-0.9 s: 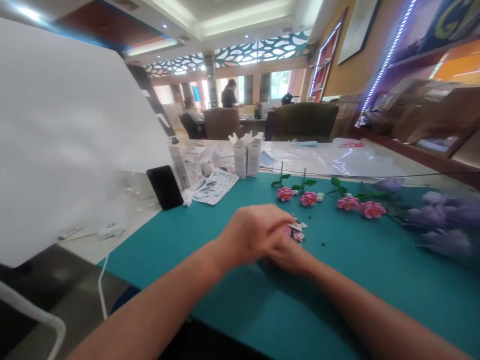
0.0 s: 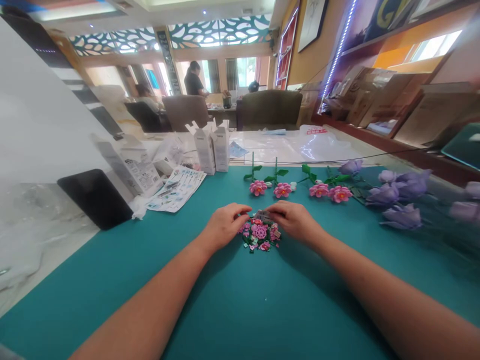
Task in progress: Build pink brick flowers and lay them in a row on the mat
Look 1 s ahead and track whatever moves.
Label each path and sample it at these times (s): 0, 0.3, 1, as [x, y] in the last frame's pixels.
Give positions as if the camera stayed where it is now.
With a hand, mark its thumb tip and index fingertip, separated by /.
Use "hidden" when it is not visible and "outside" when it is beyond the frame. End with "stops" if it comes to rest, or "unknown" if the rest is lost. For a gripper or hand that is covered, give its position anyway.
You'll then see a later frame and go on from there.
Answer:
small white wrapper scrap: [259, 215] [254, 227] [159, 197]
left hand: [248, 216]/[253, 212] [250, 219]/[248, 223] [170, 197]/[167, 193]
right hand: [270, 214]/[262, 216] [258, 221]/[255, 224] [258, 221]/[255, 225]

